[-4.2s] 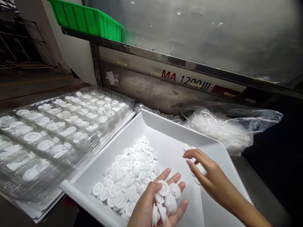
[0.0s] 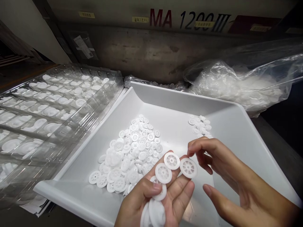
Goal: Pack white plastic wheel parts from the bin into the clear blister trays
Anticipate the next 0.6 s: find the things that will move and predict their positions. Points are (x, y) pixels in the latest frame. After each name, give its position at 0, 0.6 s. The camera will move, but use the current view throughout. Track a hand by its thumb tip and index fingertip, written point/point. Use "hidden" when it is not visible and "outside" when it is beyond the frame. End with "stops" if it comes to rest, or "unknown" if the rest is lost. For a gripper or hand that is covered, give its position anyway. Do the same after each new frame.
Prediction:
handful of white plastic wheels: (166, 183) (175, 189)
left hand: (162, 184)/(174, 153) (173, 192)/(192, 153)
right hand: (193, 180)/(190, 160) (184, 172)/(179, 148)

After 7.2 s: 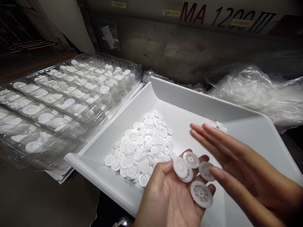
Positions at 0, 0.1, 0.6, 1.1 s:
left hand: (178, 157)/(193, 151) (178, 158)/(192, 152) (182, 156)/(198, 157) (178, 157)/(196, 152)
right hand: (207, 171)/(199, 137) (202, 182)/(194, 148) (198, 186)/(192, 185) (207, 171)/(200, 153)

